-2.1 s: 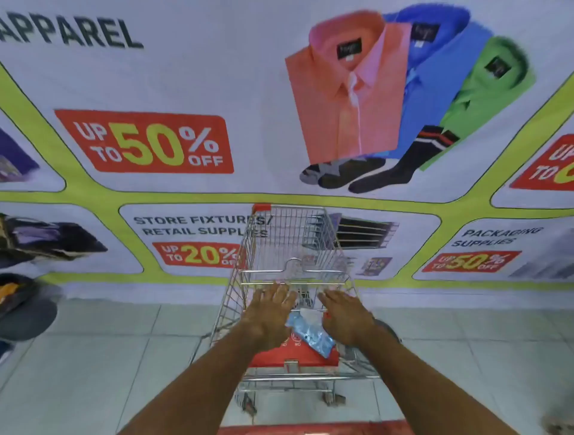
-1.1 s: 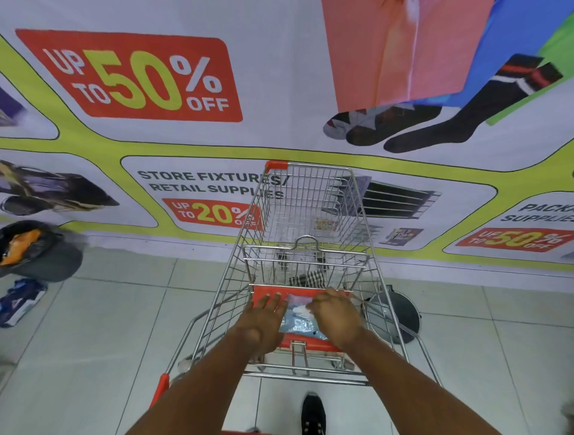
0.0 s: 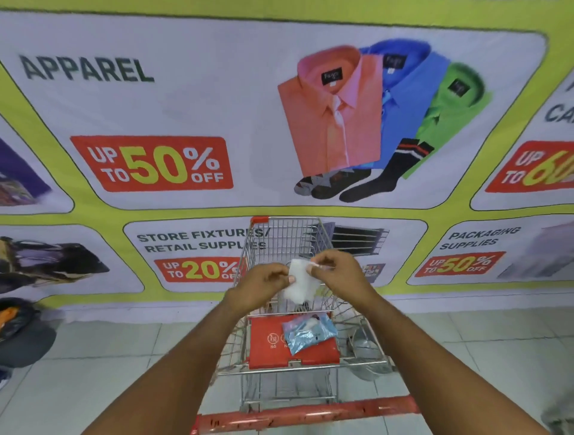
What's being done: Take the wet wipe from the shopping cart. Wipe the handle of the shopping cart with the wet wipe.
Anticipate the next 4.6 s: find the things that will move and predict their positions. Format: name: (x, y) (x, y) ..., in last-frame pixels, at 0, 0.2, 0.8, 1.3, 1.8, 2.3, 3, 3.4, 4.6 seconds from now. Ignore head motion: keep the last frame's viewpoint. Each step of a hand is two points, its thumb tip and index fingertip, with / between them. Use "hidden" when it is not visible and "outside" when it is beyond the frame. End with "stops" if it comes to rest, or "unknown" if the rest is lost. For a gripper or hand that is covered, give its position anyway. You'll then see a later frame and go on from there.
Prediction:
white wet wipe: (301, 281) (309, 285) (359, 343) (402, 394) (403, 410) (397, 408) (374, 404) (419, 396) (370, 397)
left hand: (295, 280)/(296, 281) (298, 282)/(304, 280) (294, 351)/(294, 306) (242, 433)/(227, 379) outside/(192, 418) outside/(201, 394) outside/(209, 394) outside/(213, 396) outside/(209, 399)
right hand: (309, 268)/(312, 265) (306, 279)/(315, 258) (372, 355)/(364, 326) (421, 408)/(414, 403) (412, 429)/(403, 425) (414, 431)/(401, 426) (382, 430)/(374, 415) outside/(425, 420) outside/(365, 412)

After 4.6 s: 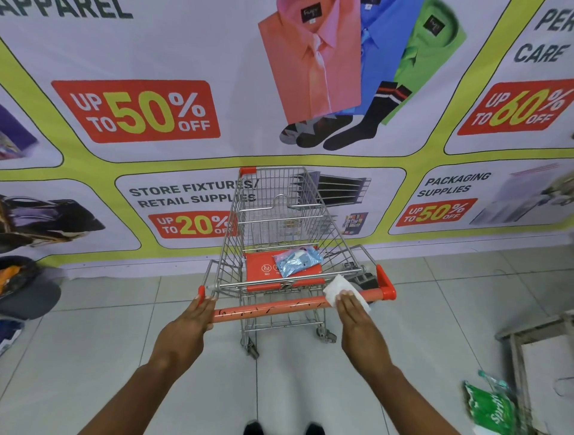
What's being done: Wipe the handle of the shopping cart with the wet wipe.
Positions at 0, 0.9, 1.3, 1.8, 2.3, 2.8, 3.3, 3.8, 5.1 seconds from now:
white wet wipe: (343, 292) (338, 292) (254, 305) (232, 308) (232, 310) (232, 312) (287, 302) (278, 304) (250, 306)
left hand: (205, 324)/(212, 297) (206, 327)/(216, 299) (203, 322)/(217, 297) (204, 325)/(218, 295) (205, 326)/(220, 293) (201, 328)/(220, 297) (204, 326)/(218, 296) (202, 324)/(217, 299) (200, 328)/(218, 310)
right hand: (350, 337)/(339, 302) (348, 329)/(338, 303) (254, 348)/(248, 317) (238, 356)/(229, 323) (233, 349)/(226, 323) (247, 350)/(233, 323) (296, 351)/(285, 320) (297, 344)/(280, 317) (262, 350)/(250, 319)

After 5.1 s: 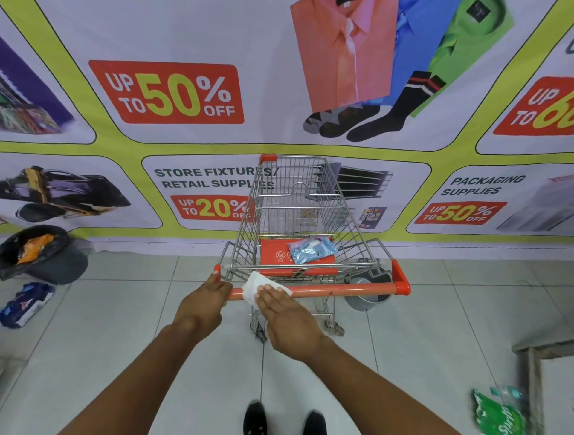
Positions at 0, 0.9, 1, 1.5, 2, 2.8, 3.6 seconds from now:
white wet wipe: (263, 288) (310, 286) (295, 286) (355, 285) (293, 287) (303, 289) (384, 231)
left hand: (213, 303)/(231, 288) (215, 300)/(231, 280) (213, 301)/(230, 283) (216, 301)/(232, 286) (213, 302)/(231, 289) (215, 306)/(231, 294) (340, 238)/(344, 211)
right hand: (271, 330)/(262, 300) (320, 328)/(309, 297) (306, 330)/(295, 296) (377, 322)/(356, 294) (321, 325)/(296, 297) (331, 320)/(314, 308) (398, 233)/(392, 224)

